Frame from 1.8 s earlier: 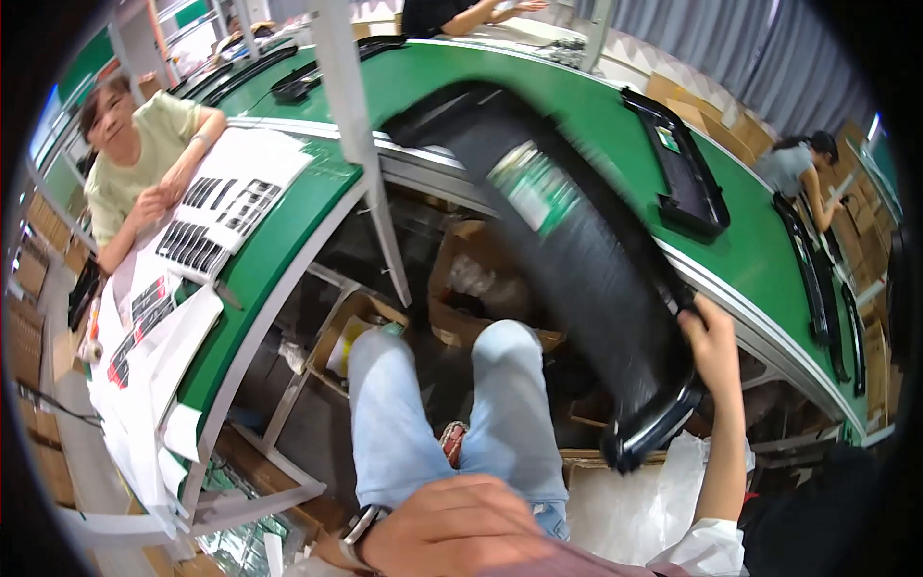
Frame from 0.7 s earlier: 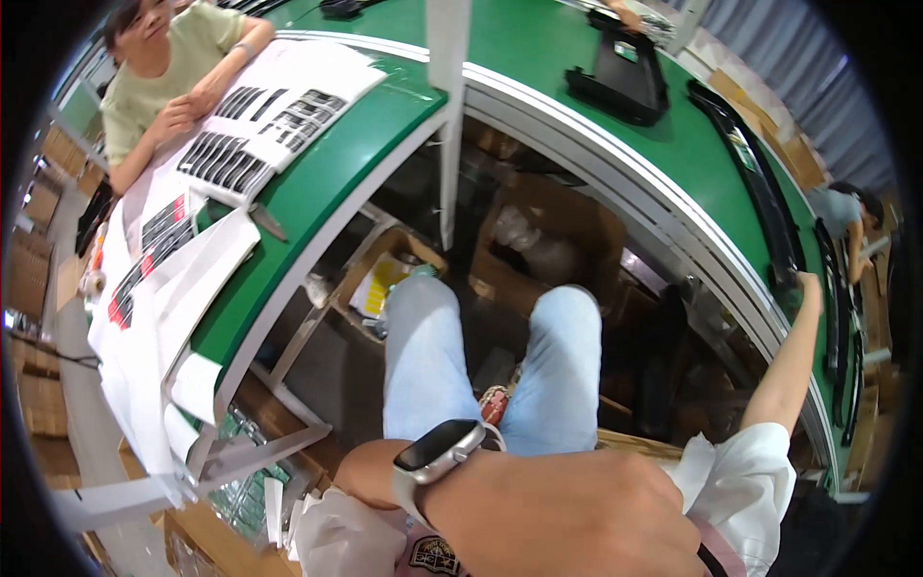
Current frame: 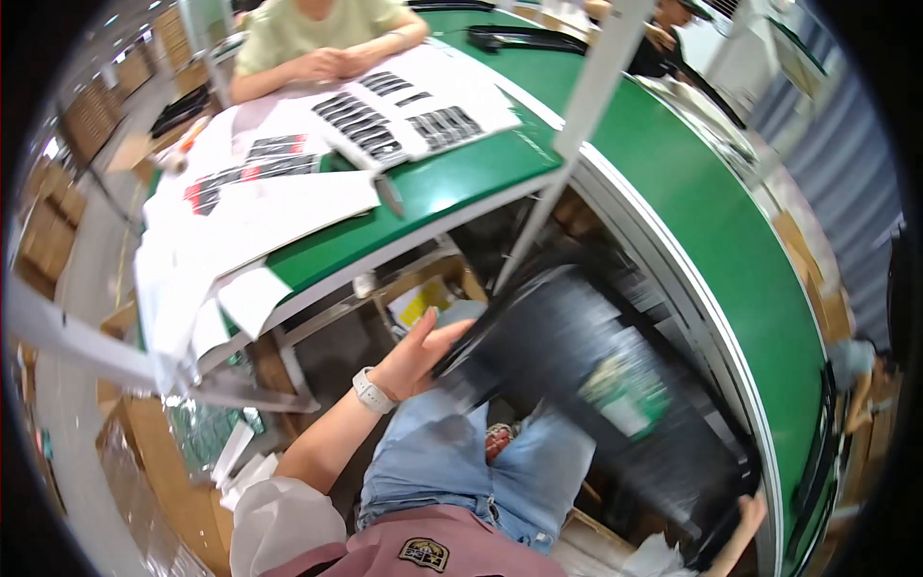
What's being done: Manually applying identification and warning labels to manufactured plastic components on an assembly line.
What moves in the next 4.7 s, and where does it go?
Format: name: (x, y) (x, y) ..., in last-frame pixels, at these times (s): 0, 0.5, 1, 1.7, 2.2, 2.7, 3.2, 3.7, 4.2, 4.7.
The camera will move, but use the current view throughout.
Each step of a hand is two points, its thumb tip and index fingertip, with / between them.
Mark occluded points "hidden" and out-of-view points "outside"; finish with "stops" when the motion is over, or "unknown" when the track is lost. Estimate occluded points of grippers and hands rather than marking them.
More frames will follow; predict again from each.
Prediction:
black plastic panel with circuit board: (606, 397) (463, 435) stops
sheet of red and black warning labels: hidden hidden hidden (296, 203) (311, 196) (331, 206) (335, 223) (342, 220) (206, 201) (254, 192)
red and black warning label: hidden hidden hidden hidden hidden hidden hidden (337, 284) (493, 118) (439, 102)
left hand: (431, 312)/(480, 331) (276, 357)/(261, 333) (179, 292)/(156, 278) (261, 219)/(237, 175) (299, 201)/(316, 190) (316, 210)/(335, 211) (318, 231)/(334, 230) (308, 212)/(325, 211) (188, 183)/(192, 178) (234, 171)/(209, 145)
right hand: (744, 498)/(750, 486) (602, 372)/(604, 354) (328, 236)/(324, 231) (315, 184)/(301, 182) (333, 220)/(319, 193) (350, 226)/(332, 199) (351, 247)/(341, 229) (364, 242)/(359, 229) (524, 177)/(515, 158) (438, 154)/(444, 96)

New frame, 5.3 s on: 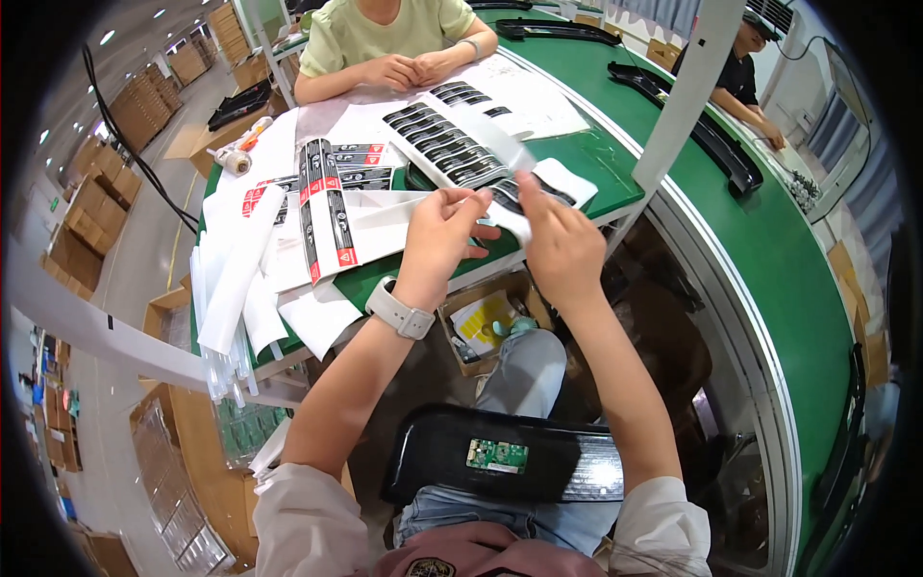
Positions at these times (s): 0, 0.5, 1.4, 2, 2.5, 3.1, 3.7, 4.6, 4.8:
black plastic panel with circuit board: (516, 459) (516, 459) (516, 459) (537, 456) (540, 437) (578, 433) (579, 442) stops
sheet of black identification labels: (516, 195) (516, 210) (470, 172) stops
red and black warning label: (498, 141) (481, 124) (702, 136) (714, 302) (752, 410) (694, 365) (652, 384) (650, 384) (644, 388)
black identification label: hidden hidden (613, 195) (671, 401) (688, 446) (629, 462) (621, 455) stops
left hand: (489, 193)/(483, 199) (472, 210)/(480, 186) (387, 106)/(368, 103) (568, 436)/(570, 419) (573, 456)/(590, 429) (602, 429)/(608, 417) (596, 443)/(587, 441) (595, 446)/(586, 436) (595, 445)/(586, 430)
right hand: (526, 221)/(519, 172) (510, 198)/(509, 134) (650, 222)/(700, 164) (675, 413)/(730, 352) (702, 467)/(749, 440) (662, 469)/(700, 414) (646, 460)/(681, 416) stops

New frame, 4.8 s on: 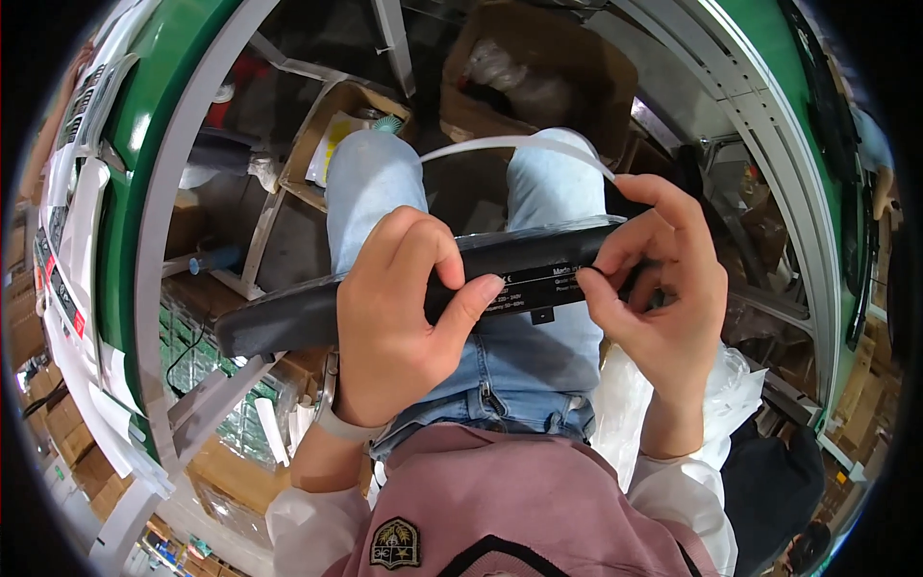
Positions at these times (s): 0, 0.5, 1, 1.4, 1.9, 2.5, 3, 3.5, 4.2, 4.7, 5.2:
black plastic panel with circuit board: (459, 281) (457, 289) (451, 272) (388, 306) (387, 293) (358, 296) (369, 297) (372, 298) (390, 297) (382, 301) (401, 289)
red and black warning label: (516, 141) (511, 169) (605, 73) (636, 104) (362, 280) (353, 293) (354, 313) (361, 316) (354, 320) (354, 323) (363, 302)
black identification label: (537, 287) (532, 292) (533, 271) (607, 268) (665, 241) (600, 253) (580, 254) (583, 259) (589, 258) (592, 260) (663, 242)
left hand: (483, 281)/(443, 275) (484, 282)/(443, 280) (475, 269)/(437, 265) (306, 331)/(269, 287) (295, 278)/(299, 246) (299, 305)/(292, 313) (302, 318)/(284, 338) (309, 325)/(285, 349) (303, 326)/(271, 353) (304, 325)/(275, 354) (291, 308)/(270, 339)
right hand: (591, 276)/(616, 183) (585, 281)/(603, 193) (564, 235)/(638, 127) (628, 219)/(665, 155) (502, 281)/(500, 263) (431, 279)/(441, 276) (430, 291)/(437, 288) (434, 301)/(442, 295) (426, 301)/(434, 295) (436, 304)/(456, 281) (560, 261)/(524, 216)

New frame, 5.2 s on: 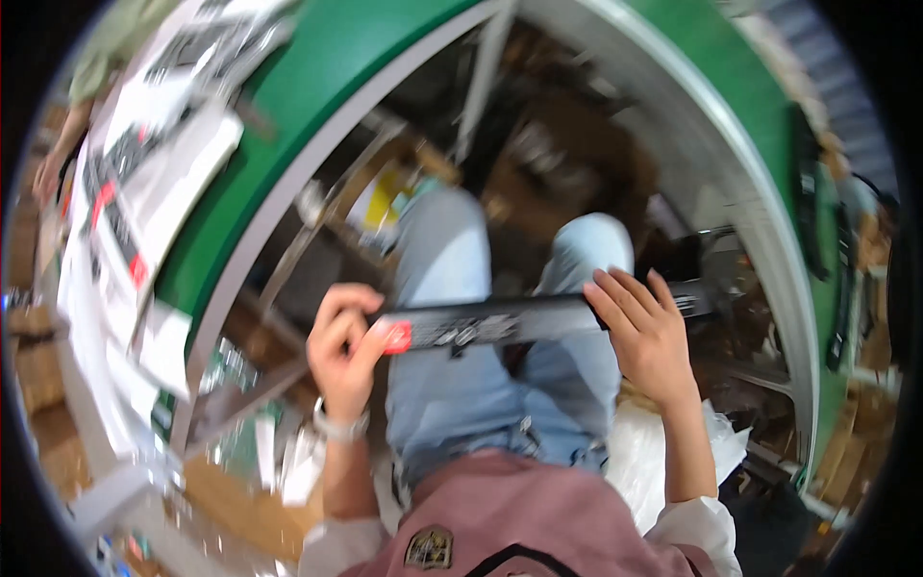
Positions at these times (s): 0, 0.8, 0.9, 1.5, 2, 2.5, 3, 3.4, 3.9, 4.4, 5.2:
black plastic panel with circuit board: (526, 317) (740, 32) (700, 17) (710, 3) (710, 3) hidden hidden hidden hidden hidden hidden
black plastic panel with circuit board: hidden (805, 173) (805, 173) (795, 152) (771, 210) (508, 353) (501, 345) stops
sheet of red and black warning labels: (113, 224) (113, 224) (113, 224) (113, 224) (113, 224) (113, 224) (113, 224) (116, 218) (112, 247) (150, 288) (210, 319)
left hand: (385, 326)/(351, 351) (448, 313)/(451, 329) (450, 319)/(453, 331) (555, 258)/(560, 259) (603, 306)/(567, 137) (380, 375)/(381, 317) (316, 368)/(295, 345) (149, 350)/(121, 335) (77, 306)/(51, 299) (190, 281)/(168, 245) (231, 276)/(229, 263)
right hand: (609, 319)/(592, 282) (748, 83)/(744, 79) (714, 42)/(718, 49) (771, 222)/(784, 216) (654, 395)/(697, 352) (616, 304)/(626, 299) (234, 182)/(215, 161) (151, 229)/(140, 170) (112, 229)/(99, 166) (225, 260)/(154, 238) (293, 263)/(245, 253)

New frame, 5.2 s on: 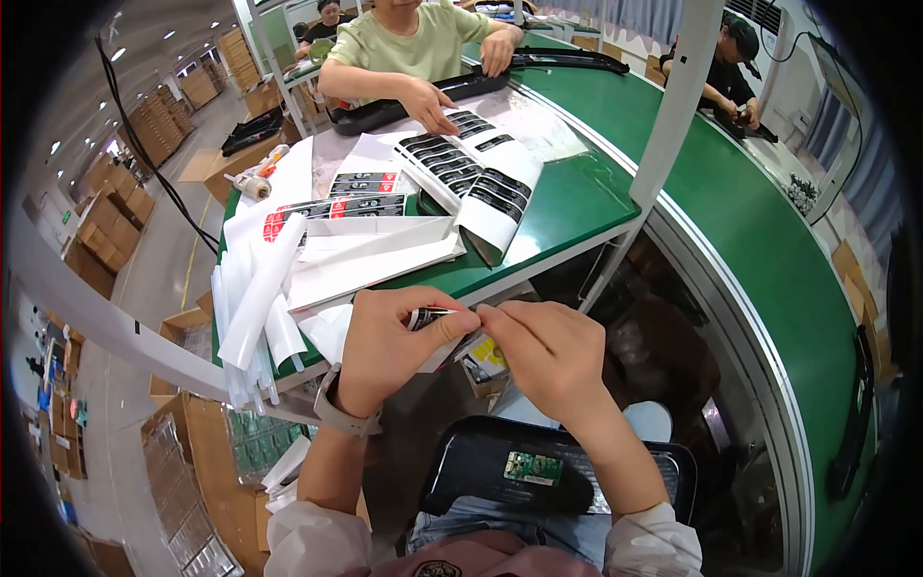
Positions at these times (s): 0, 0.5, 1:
sheet of red and black warning labels: (440, 329) (416, 249) (392, 210)
red and black warning label: (470, 329) (504, 314) (615, 392)
left hand: (474, 317)/(462, 312) (407, 214)/(403, 203) (380, 204)/(360, 174)
right hand: (500, 330)/(494, 312) (548, 333)/(556, 325) (623, 457)/(628, 415)

